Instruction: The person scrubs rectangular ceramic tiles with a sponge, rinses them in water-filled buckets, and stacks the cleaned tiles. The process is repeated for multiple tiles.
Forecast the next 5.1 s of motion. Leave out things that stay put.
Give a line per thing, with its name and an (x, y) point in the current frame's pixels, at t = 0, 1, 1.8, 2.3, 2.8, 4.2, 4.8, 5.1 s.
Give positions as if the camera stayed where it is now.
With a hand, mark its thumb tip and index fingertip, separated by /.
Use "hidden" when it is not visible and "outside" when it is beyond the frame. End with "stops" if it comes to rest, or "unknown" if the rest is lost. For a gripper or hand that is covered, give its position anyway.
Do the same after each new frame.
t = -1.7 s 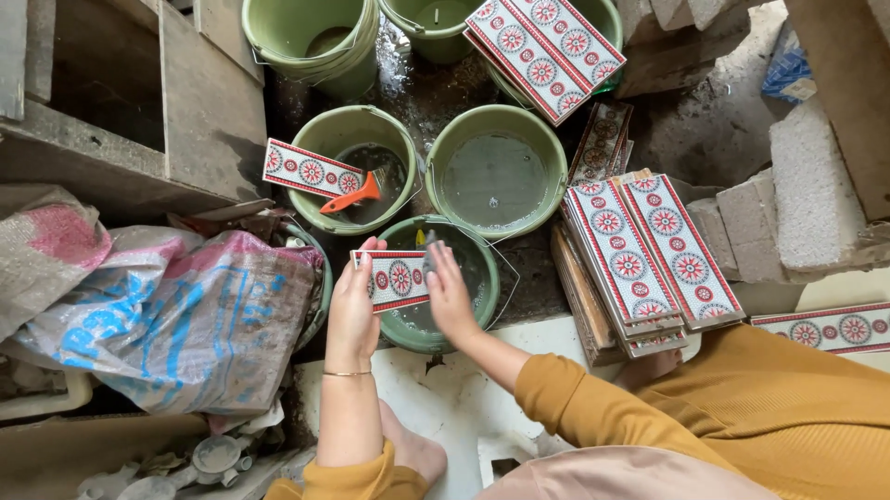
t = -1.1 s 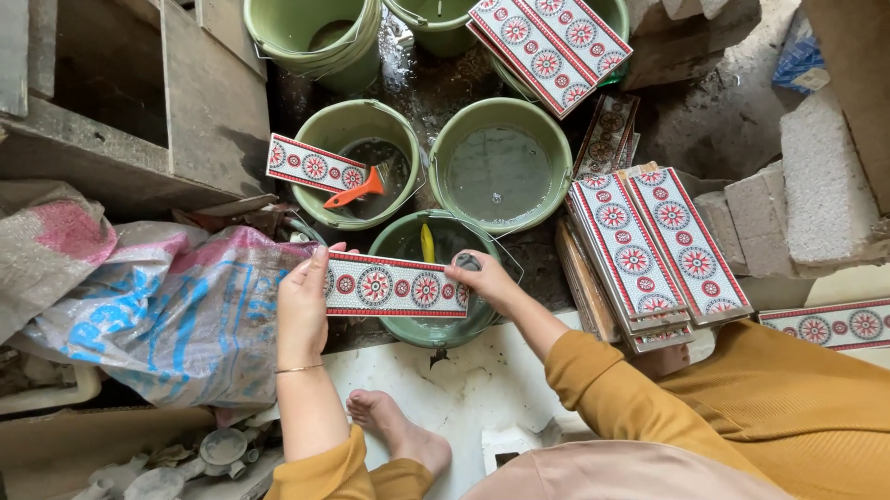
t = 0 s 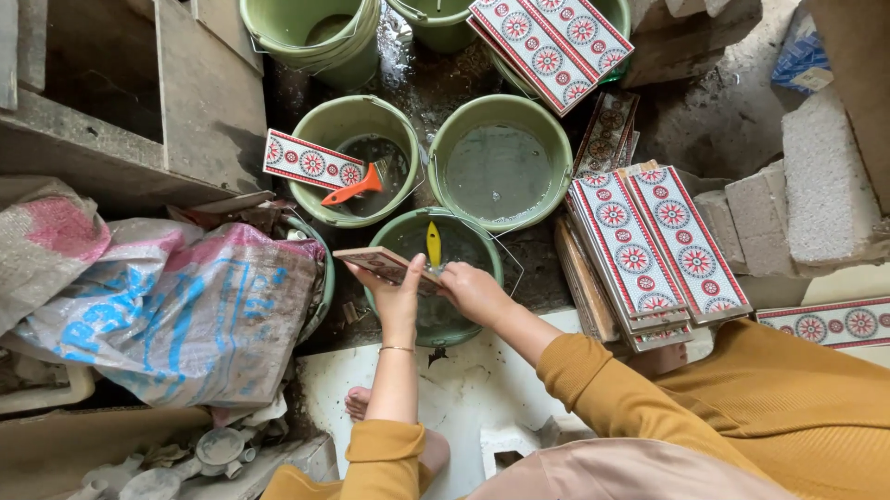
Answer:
red and white patterned tile: (391, 267) (381, 260) (403, 275) (380, 268) (378, 261) (367, 250) (406, 273) (375, 262)
gray scrubbing sponge: (442, 278) (383, 253) (397, 278) (398, 284) (399, 289) hidden hidden hidden
left hand: (424, 258)/(343, 260) (352, 261)/(373, 231) (348, 263)/(391, 229) (331, 259)/(371, 226) (329, 256)/(363, 220) (304, 245)/(341, 205) (345, 246)/(384, 211) (317, 256)/(352, 221)
right hand: (438, 294)/(447, 290) (382, 269)/(381, 252) (392, 284)/(377, 276) (403, 303)/(392, 298) (395, 292)/(382, 286) (413, 308)/(394, 298) (370, 226)/(355, 219) (437, 326)/(427, 324)

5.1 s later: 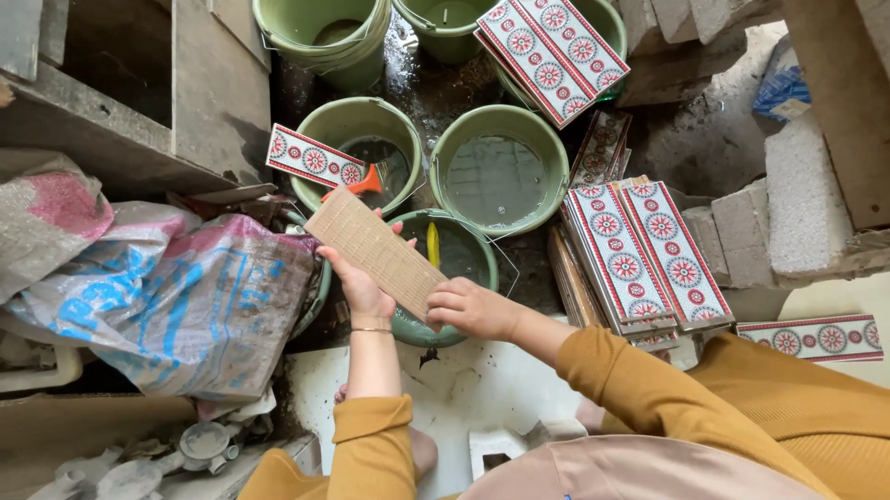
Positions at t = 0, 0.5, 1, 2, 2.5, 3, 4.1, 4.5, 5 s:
red and white patterned tile: (378, 254) (392, 267) (373, 267) (375, 258) (395, 258) (377, 253) (406, 271) (411, 263) (378, 257)
gray scrubbing sponge: hidden hidden (366, 254) (449, 275) (393, 214) (442, 281) (387, 242) (421, 168) (444, 258)
left hand: (323, 245)/(357, 213) (380, 260)/(368, 249) (367, 250)/(369, 243) (329, 236)/(323, 229) (353, 231)/(345, 223) (349, 234)/(332, 233) (416, 260)/(420, 249) (405, 240)/(396, 233) (340, 231)/(323, 220)
right hand: (437, 321)/(426, 318) (449, 276)/(453, 266) (361, 271)/(351, 239) (437, 284)/(441, 270) (380, 225)/(383, 212) (433, 288)/(439, 275) (376, 248)/(386, 238) (410, 151)/(401, 145) (433, 265)/(433, 255)

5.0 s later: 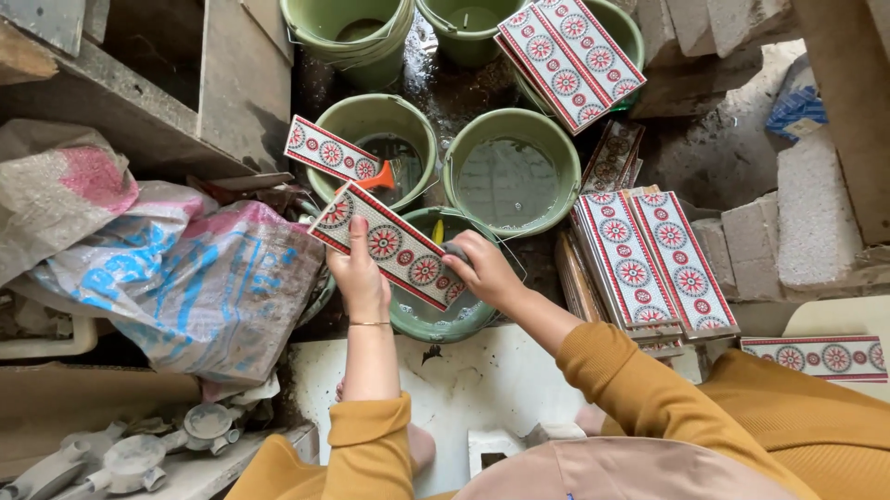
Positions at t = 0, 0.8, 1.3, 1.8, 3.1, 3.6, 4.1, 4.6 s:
red and white patterned tile: (391, 247) (406, 246) (384, 233) (381, 230) (452, 242) (446, 243) (402, 232) (409, 233)
gray scrubbing sponge: (455, 253) (409, 206) (475, 237) (482, 246) (422, 189) (400, 171) (410, 302) (406, 283)
left hand: (356, 219)/(340, 207) (364, 213)/(351, 201) (329, 210)/(335, 201) (337, 230)/(374, 198) (401, 212)/(456, 197) (402, 216)/(453, 203) (355, 217)/(407, 198) (369, 218)/(418, 201)
right hand: (444, 258)/(444, 249) (396, 214)/(402, 206) (453, 247)/(452, 246) (468, 245)/(476, 233) (428, 200)/(409, 164) (403, 180)/(384, 141) (423, 302)/(390, 285) (418, 286)/(387, 262)

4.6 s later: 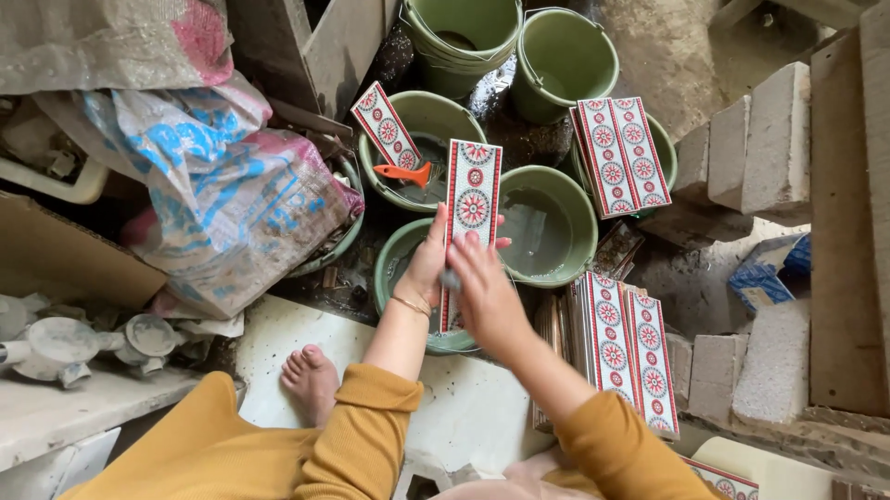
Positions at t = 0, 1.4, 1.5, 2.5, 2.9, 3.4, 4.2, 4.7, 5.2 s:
red and white patterned tile: (470, 235) (444, 218) (441, 219) (463, 238) (486, 244) (455, 213) (472, 240) (491, 242) (489, 243)
gray scrubbing sponge: (452, 278) hidden hidden (442, 306) (475, 171) (481, 301) (482, 292) (505, 179) (505, 154)
left hand: (444, 205)/(491, 211) (413, 192)/(457, 186) (410, 193)/(454, 188) (432, 202)/(483, 211) (461, 199)/(516, 210) (414, 186)/(472, 178) (450, 219)/(484, 212) (471, 199)/(517, 216) (466, 214)/(512, 229)
right hand: (458, 286)/(448, 251) (458, 307)/(456, 303) (461, 313)/(462, 309) (454, 315)/(435, 292) (483, 184)/(478, 148) (485, 312)/(472, 293) (472, 292)/(478, 257) (506, 165)/(514, 141) (504, 165)/(494, 147)

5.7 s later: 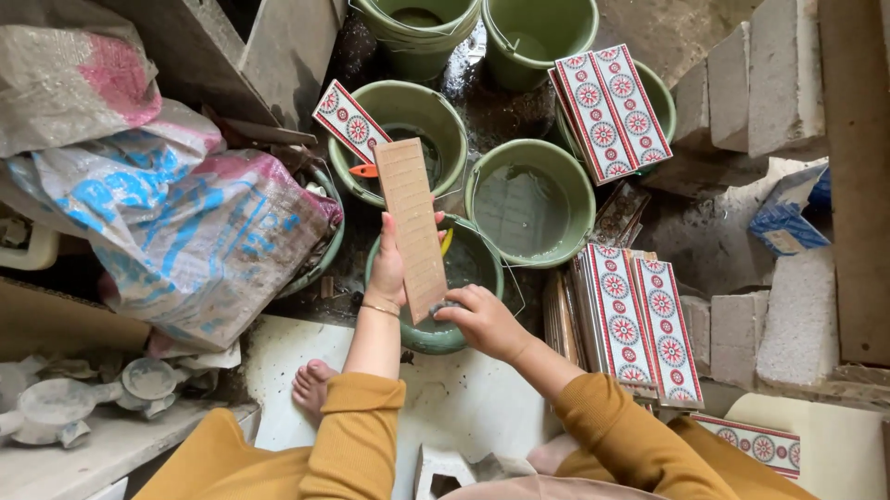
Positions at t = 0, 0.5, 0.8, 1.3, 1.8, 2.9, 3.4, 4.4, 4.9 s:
red and white patterned tile: (412, 228) (477, 181) (526, 178) (526, 176) (525, 181) (527, 190) (559, 174) (515, 191) (521, 190)
gray scrubbing sponge: (445, 311) hidden hidden hidden hidden hidden (458, 296) stops
left hand: (383, 212)/(424, 200) (515, 194)/(445, 143) (561, 191)/(503, 142) (517, 199)/(507, 170) (512, 205)/(502, 203) (516, 212)/(508, 204) (506, 186)/(502, 169) (512, 171)/(506, 159) (523, 174)/(517, 163)
right hand: (452, 314)/(438, 315) (513, 246)/(508, 244) (552, 195)/(542, 193) (523, 188)/(529, 188) (521, 198)/(525, 192) (527, 210)/(529, 201) (553, 190)/(553, 182) (549, 193)/(564, 193) (542, 202)/(546, 201)

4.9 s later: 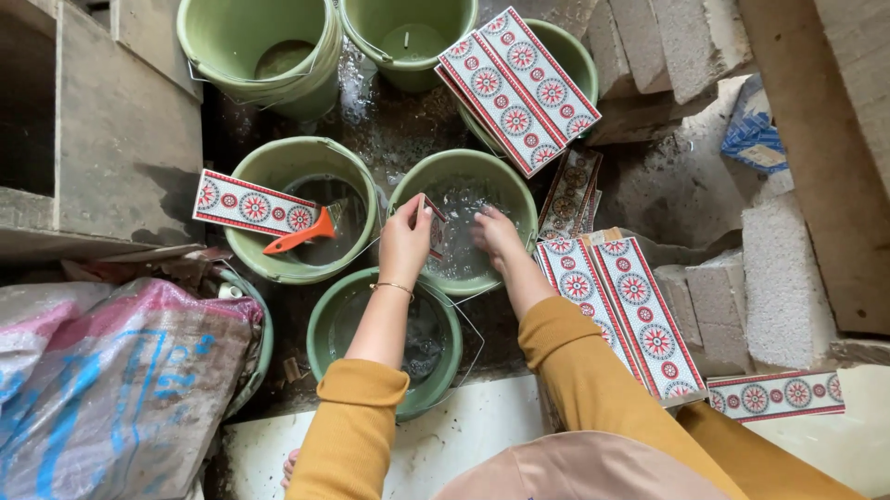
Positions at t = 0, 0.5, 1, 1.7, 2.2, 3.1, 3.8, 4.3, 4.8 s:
red and white patterned tile: (434, 225) (445, 218) (462, 218) (476, 219) (453, 215) (453, 217) (513, 85) (539, 66) (536, 65)
left hand: (427, 209)/(421, 195) (423, 220)/(427, 188) (426, 253)/(448, 202) (392, 270)/(382, 242) (397, 273)/(323, 220) (390, 227)/(329, 180) (488, 164)/(463, 105) (532, 194)/(527, 151) (535, 196)/(527, 154)
right hand: (477, 212)/(485, 205) (482, 221)/(491, 196) (499, 212)/(508, 181) (552, 187)/(574, 151) (542, 207)/(574, 147) (537, 210)/(544, 191) (573, 129)/(575, 128) (588, 109)/(591, 111) (576, 114)/(593, 103)

